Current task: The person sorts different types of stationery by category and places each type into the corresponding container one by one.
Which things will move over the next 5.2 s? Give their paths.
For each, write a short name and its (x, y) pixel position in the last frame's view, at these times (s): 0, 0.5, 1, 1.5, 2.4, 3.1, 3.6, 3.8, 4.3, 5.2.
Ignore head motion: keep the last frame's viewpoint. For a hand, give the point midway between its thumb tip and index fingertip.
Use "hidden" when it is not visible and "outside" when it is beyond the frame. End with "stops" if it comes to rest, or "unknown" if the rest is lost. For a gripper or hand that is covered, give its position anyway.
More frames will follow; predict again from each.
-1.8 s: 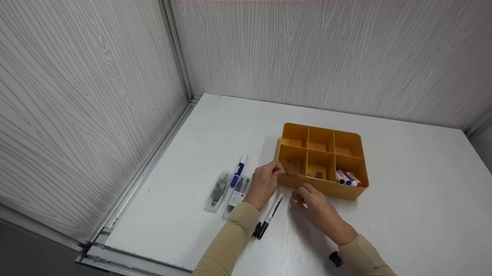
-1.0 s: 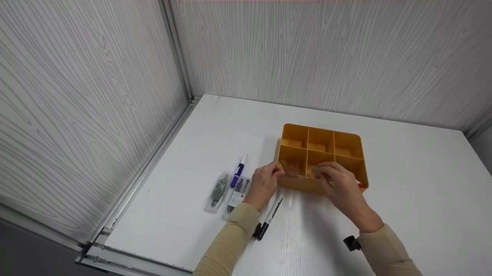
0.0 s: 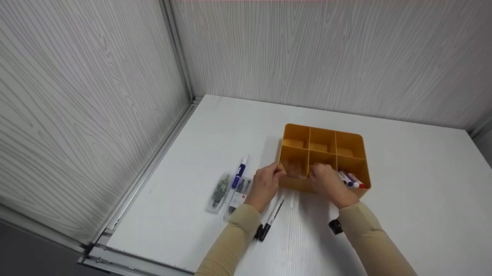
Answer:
white marker with black cap: (272, 219) (272, 219) (272, 219) (272, 219) (277, 222) (294, 216) (317, 204) (335, 182) (358, 173) (354, 176)
right hand: (307, 171) (305, 169) (303, 171) (292, 187) (271, 216) (285, 212) (309, 201) (329, 184) (356, 172) (354, 172)

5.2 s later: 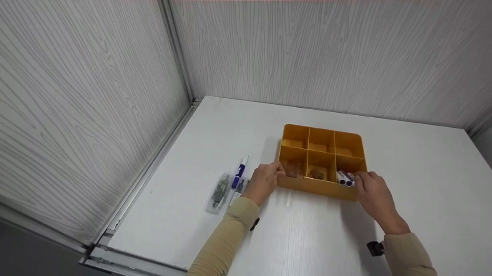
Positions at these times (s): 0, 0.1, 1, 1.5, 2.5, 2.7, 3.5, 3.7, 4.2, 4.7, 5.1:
white marker with black cap: (352, 176) (352, 176) (363, 180) stops
white marker with black cap and end: hidden hidden hidden hidden (259, 202) (259, 202) (260, 199) (261, 199) (258, 183) (276, 159) (305, 155)
left hand: (282, 170) (282, 170) (282, 170) (282, 170) (275, 162) (269, 166) (257, 193) (258, 194) (256, 182) (271, 157) (302, 153)

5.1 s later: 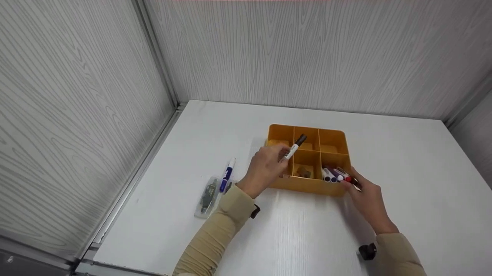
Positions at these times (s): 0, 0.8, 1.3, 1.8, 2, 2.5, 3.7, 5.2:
white marker with black cap and end: (289, 154) hidden hidden hidden hidden (329, 172) stops
left hand: (287, 153) (328, 166) (331, 168) (332, 167) (332, 168) (325, 162) (249, 155) (229, 198)

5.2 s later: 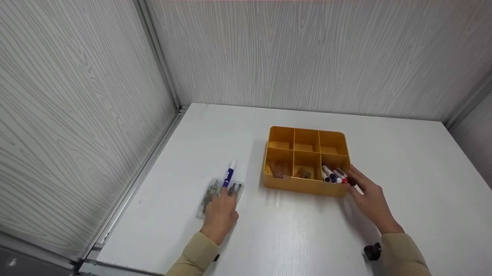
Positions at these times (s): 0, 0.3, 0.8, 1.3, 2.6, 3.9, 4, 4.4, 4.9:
clear compass case with white label: (233, 198) (234, 198) (243, 188) (247, 164) (283, 143) hidden hidden (281, 145) (281, 145)
left hand: (230, 199) (230, 200) (240, 187) (244, 162) (280, 143) (281, 147) (280, 147) (278, 141) (267, 134)

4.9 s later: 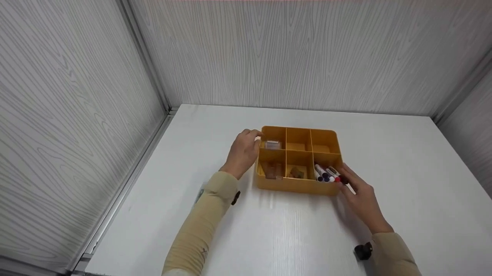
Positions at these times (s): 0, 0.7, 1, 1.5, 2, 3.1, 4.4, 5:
blue and white marker: (222, 177) (222, 177) (222, 177) (224, 173) (225, 173) (248, 153) (333, 159) hidden
left hand: (258, 135) (226, 156) (220, 171) (222, 176) (223, 175) (245, 154) (330, 165) (334, 166)

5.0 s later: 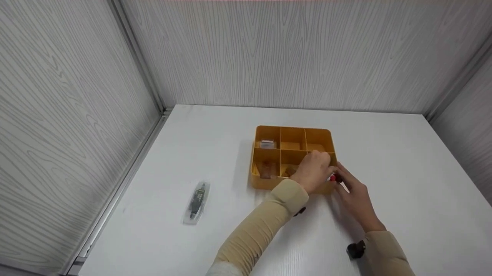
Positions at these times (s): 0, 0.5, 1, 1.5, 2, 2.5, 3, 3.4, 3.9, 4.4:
clear case with gray-green compass: (196, 202) (196, 202) (196, 202) (196, 202) (196, 202) (196, 202) (197, 201) (197, 201) (201, 197) (213, 175)
left hand: (328, 165) (326, 168) (303, 160) (269, 160) (233, 164) (208, 180) (199, 195) (199, 197) (201, 192) (213, 172)

